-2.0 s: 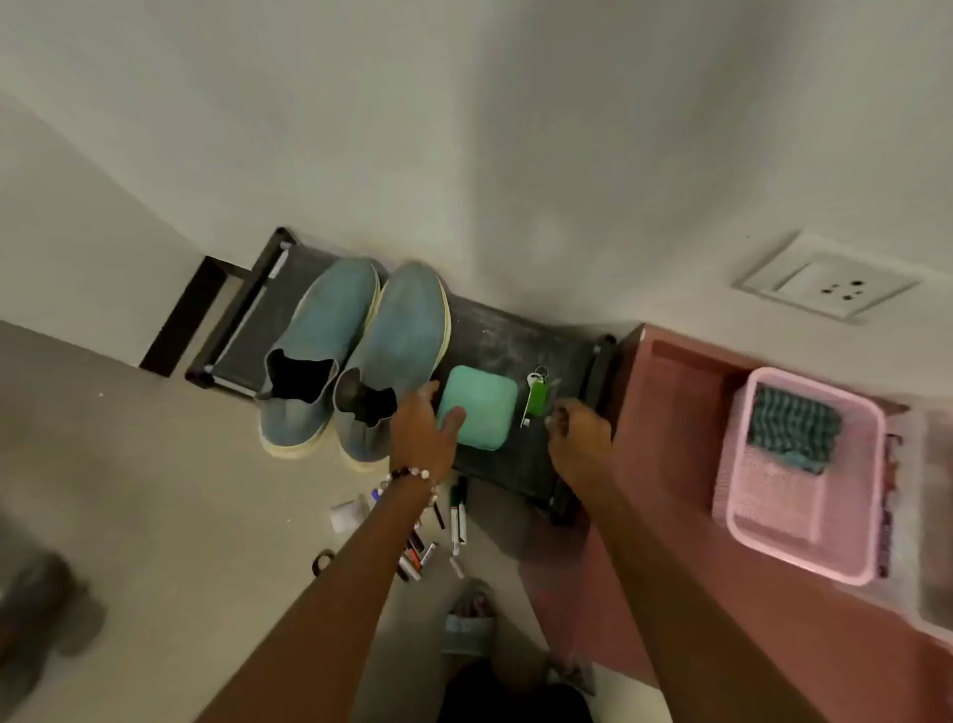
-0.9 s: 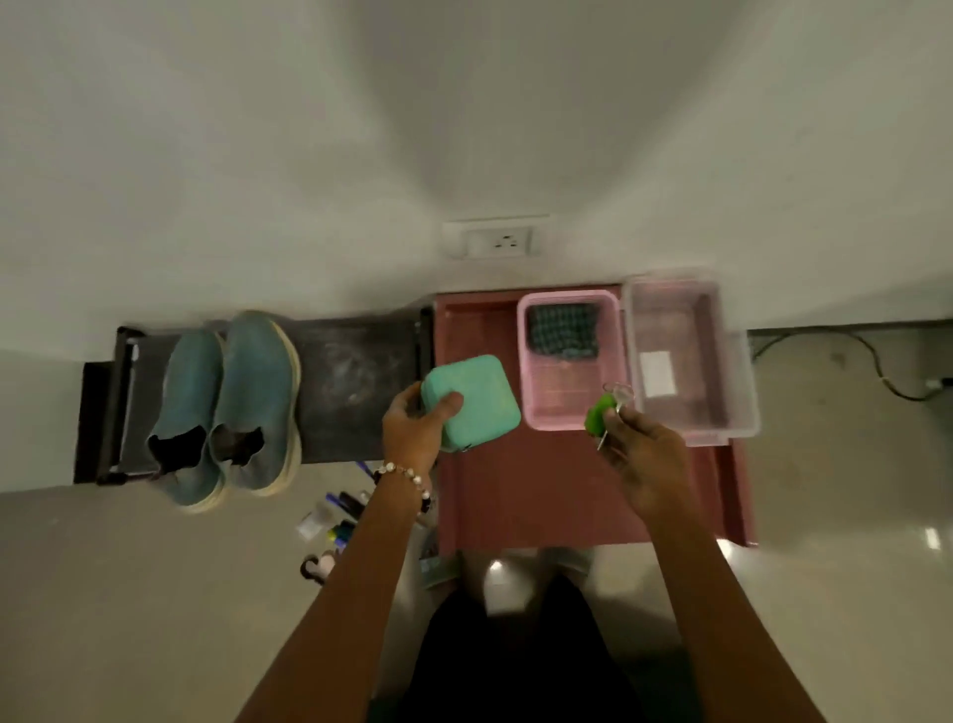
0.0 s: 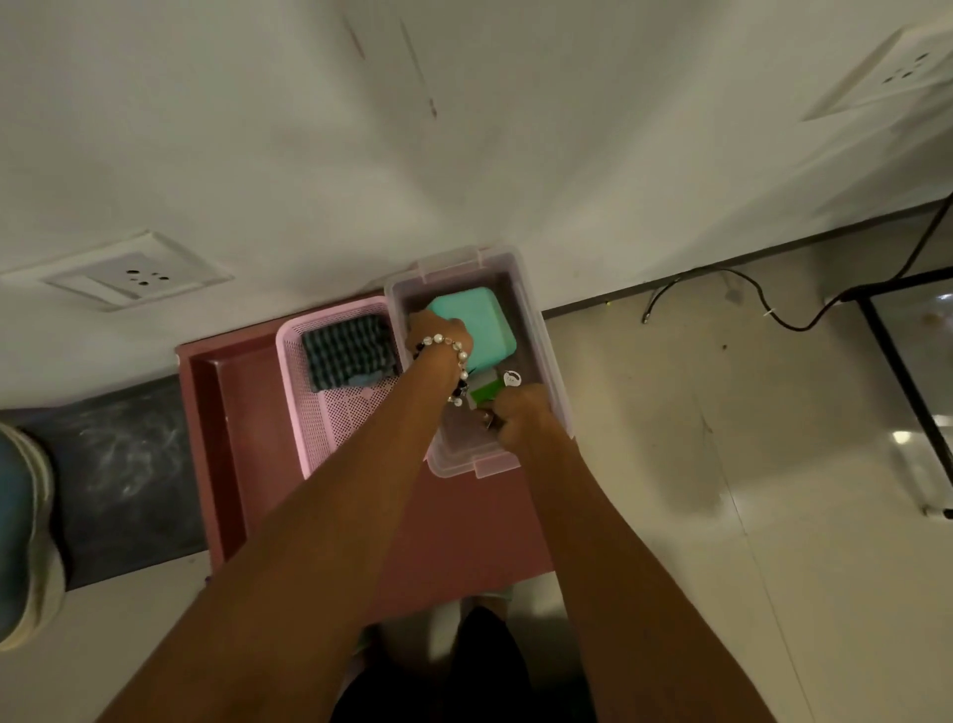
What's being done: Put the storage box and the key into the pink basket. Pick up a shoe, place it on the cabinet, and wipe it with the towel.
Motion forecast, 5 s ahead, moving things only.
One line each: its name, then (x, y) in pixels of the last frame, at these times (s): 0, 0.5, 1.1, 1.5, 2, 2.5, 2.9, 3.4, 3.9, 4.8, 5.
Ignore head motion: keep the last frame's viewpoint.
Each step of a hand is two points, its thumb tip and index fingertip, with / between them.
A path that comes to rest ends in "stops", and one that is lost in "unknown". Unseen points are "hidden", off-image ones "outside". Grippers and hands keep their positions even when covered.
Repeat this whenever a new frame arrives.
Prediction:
blue slip-on shoe: (24, 534) (24, 534) (24, 534) (5, 520) outside (187, 493) (282, 585) (398, 577) (383, 555) (383, 574) (383, 574)
green striped towel: (348, 352) (348, 352) (348, 352) (348, 352) (348, 352) (348, 352) (348, 352) (348, 352) (348, 352) (318, 361) (305, 422)
left hand: (456, 324)/(438, 324) (428, 343)/(423, 328) outside outside outside outside/(17, 632) outside (311, 712)/(286, 672) (304, 643)/(296, 624) (220, 541)/(224, 530) (223, 561)/(225, 546)
right hand: (485, 406)/(485, 392) (501, 422)/(490, 409) (81, 564)/(72, 574) outside outside (162, 549)/(185, 506) (323, 650)/(341, 602) (434, 634)/(453, 594) (424, 587)/(458, 586) (332, 388)/(332, 363) (300, 462)/(306, 428)

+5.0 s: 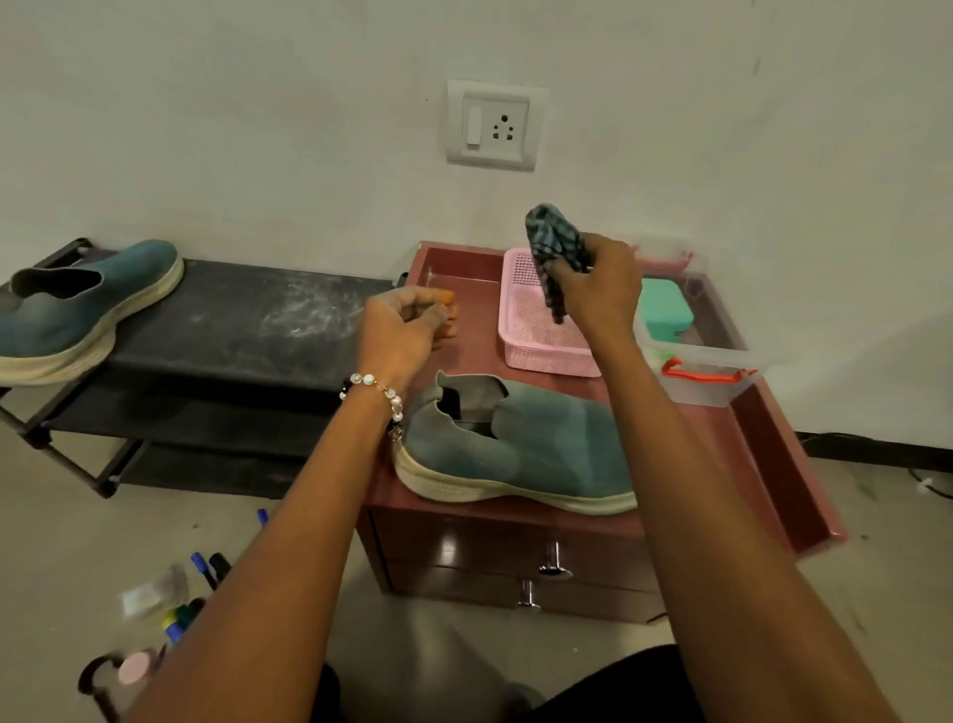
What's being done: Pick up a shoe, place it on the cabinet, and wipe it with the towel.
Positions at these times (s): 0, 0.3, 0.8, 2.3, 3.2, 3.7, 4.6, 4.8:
blue slip-on shoe: (521, 447) (521, 447) (521, 447) (521, 447) (521, 447) (521, 447) (499, 434) (559, 437)
green striped towel: (554, 250) (545, 332) (487, 410) (517, 410) (597, 409) (561, 428) (563, 457) (486, 445)
left hand: (441, 310)/(448, 302) (477, 314)/(482, 305) (476, 393)/(472, 377) (511, 402)/(533, 362) (463, 378)/(441, 342) (536, 398)/(542, 367) (442, 412)/(441, 377) (443, 399)/(438, 391)
right hand: (554, 255)/(566, 240) (537, 349)/(563, 320) (517, 389)/(513, 379) (524, 450)/(520, 379) (688, 362)/(667, 352) (633, 382)/(698, 327) (570, 423)/(592, 384) (486, 458)/(486, 390)

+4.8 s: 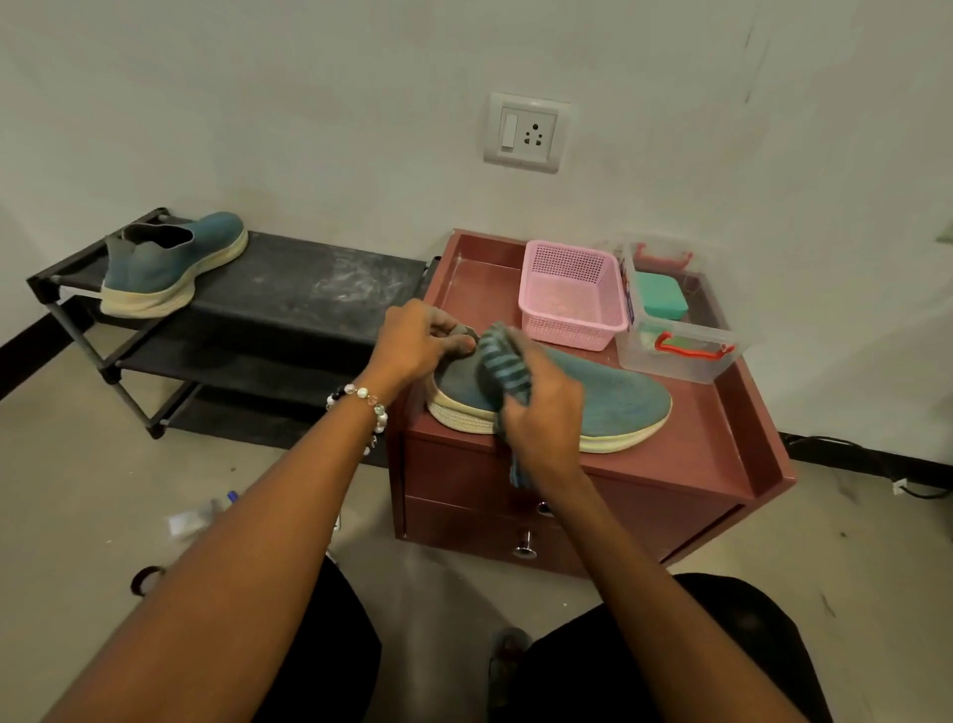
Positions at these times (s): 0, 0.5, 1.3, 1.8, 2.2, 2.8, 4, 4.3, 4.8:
blue slip-on shoe: (563, 391) (549, 382) (549, 383) (522, 387) (551, 383) (528, 383) (548, 383) (548, 383) (554, 388)
green striped towel: (505, 376) (507, 382) (497, 403) (546, 407) (496, 393) (546, 379) (460, 425) (462, 423) (469, 429)
left hand: (472, 342)/(468, 337) (483, 345)/(476, 339) (483, 345)/(474, 341) (479, 349)/(466, 347) (463, 356)/(444, 371) (467, 354)/(449, 365) (464, 352)/(446, 373) (465, 352)/(453, 364) (465, 351)/(449, 363)
right hand: (505, 381)/(508, 330) (487, 430)/(481, 415) (504, 426)/(487, 388) (568, 381)/(553, 360) (482, 428)/(471, 386) (567, 363)/(573, 344) (475, 423)/(462, 388) (475, 412)/(466, 382) (479, 421)/(452, 394)

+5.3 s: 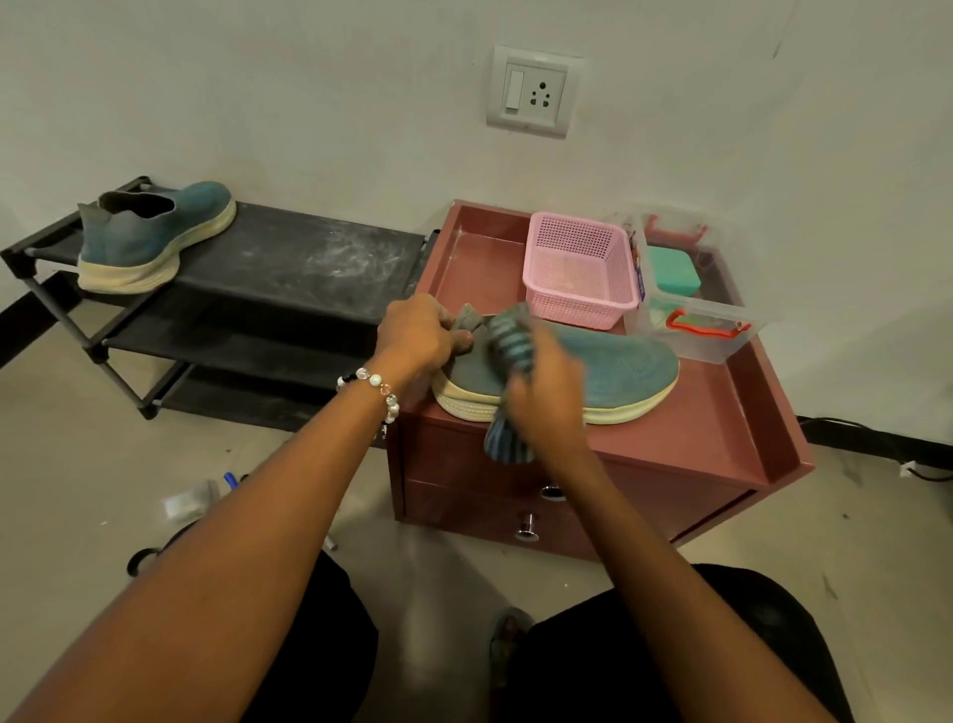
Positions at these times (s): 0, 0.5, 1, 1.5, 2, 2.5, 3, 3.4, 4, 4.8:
blue slip-on shoe: (573, 370) (570, 368) (567, 366) (571, 365) (551, 367) (569, 366) stops
green striped towel: (508, 380) (506, 398) (500, 395) (513, 434) (550, 403) (524, 402) (516, 412) (517, 427) (534, 445) (545, 443)
left hand: (471, 333)/(462, 338) (469, 404)/(473, 306) (468, 433)/(472, 307) (481, 409)/(473, 303) (490, 418)/(476, 303) (448, 440)/(472, 317) (446, 434)/(473, 323) (432, 445)/(470, 325) (433, 454)/(471, 329) (452, 452)/(471, 327)
right hand: (517, 365)/(517, 315) (513, 411)/(494, 349) (480, 414)/(481, 363) (514, 407)/(477, 381) (571, 367)/(539, 344) (479, 402)/(479, 335) (484, 410)/(482, 350) (496, 413)/(479, 355) (516, 417)/(475, 377) (534, 406)/(490, 392)

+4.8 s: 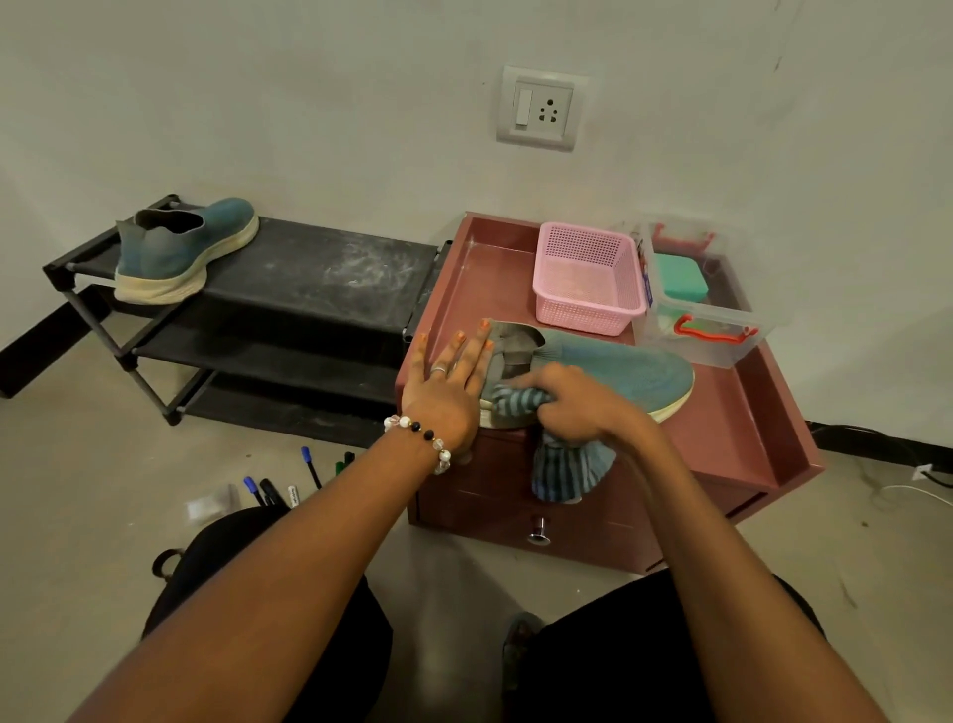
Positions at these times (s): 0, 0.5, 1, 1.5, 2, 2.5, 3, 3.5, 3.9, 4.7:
blue slip-on shoe: (584, 370) (588, 379) (590, 376) (585, 375) (563, 375) (577, 374) (579, 376) (587, 377) (577, 372) (578, 373)
green striped towel: (554, 444) (549, 421) (547, 452) (575, 464) (594, 406) (567, 453) (562, 442) (581, 404) (578, 431) (550, 448)
left hand: (464, 454)/(482, 333) (468, 395)/(500, 329) (494, 417)/(495, 332) (486, 432)/(494, 334) (488, 396)/(498, 327) (479, 413)/(506, 355) (483, 426)/(506, 356) (498, 452)/(504, 358) (491, 444)/(503, 357) (495, 440)/(505, 355)
right hand: (543, 408)/(500, 395) (506, 430)/(496, 376) (550, 417)/(511, 389) (567, 423)/(528, 395) (620, 376)/(595, 351) (583, 432)/(549, 385) (544, 418)/(542, 398) (555, 401)/(546, 357) (550, 421)/(533, 390) (541, 420)/(526, 416)

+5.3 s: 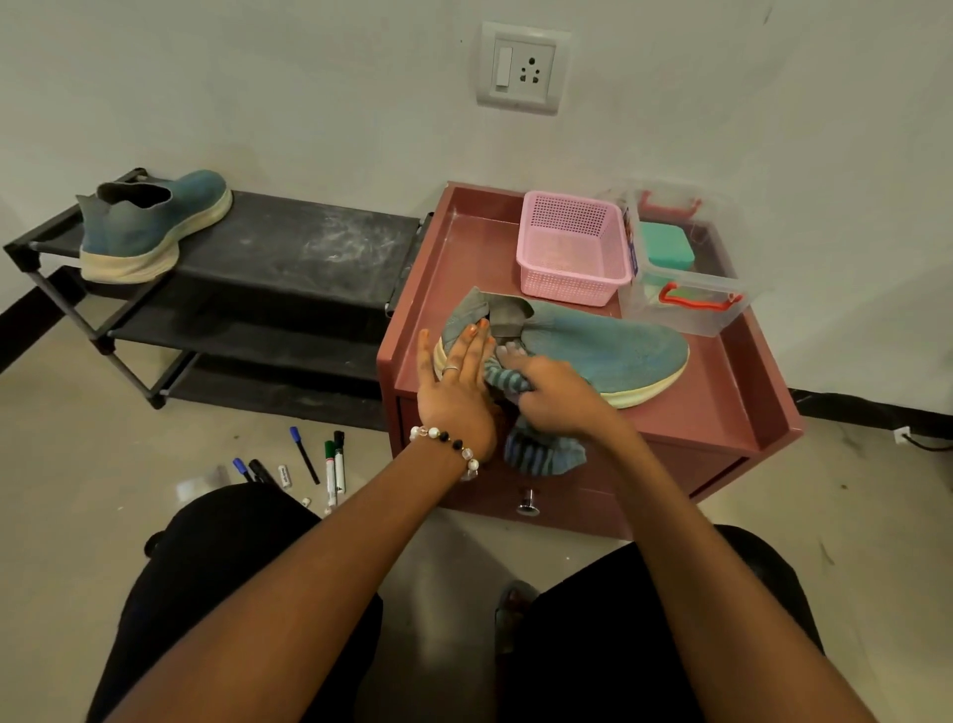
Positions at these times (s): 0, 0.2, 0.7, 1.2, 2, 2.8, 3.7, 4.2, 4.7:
blue slip-on shoe: (566, 344) (563, 345) (545, 344) (561, 343) (569, 353) (563, 342) (560, 350) stops
green striped towel: (530, 422) (560, 440) (590, 361) (582, 391) (724, 316) (600, 380) (669, 390) (667, 394) (665, 398)
left hand: (487, 414)/(491, 331) (481, 410)/(487, 325) (499, 446)/(488, 329) (506, 432)/(518, 342) (517, 442)/(521, 343) (507, 431)/(516, 342) (517, 443)/(515, 343) stops
right hand: (516, 392)/(496, 348) (549, 396)/(524, 368) (632, 331)/(620, 295) (574, 384)/(562, 371) (678, 323)/(694, 289) (546, 393)/(539, 394) (584, 383)/(588, 388) (586, 376)/(590, 381) (589, 379)/(591, 388)

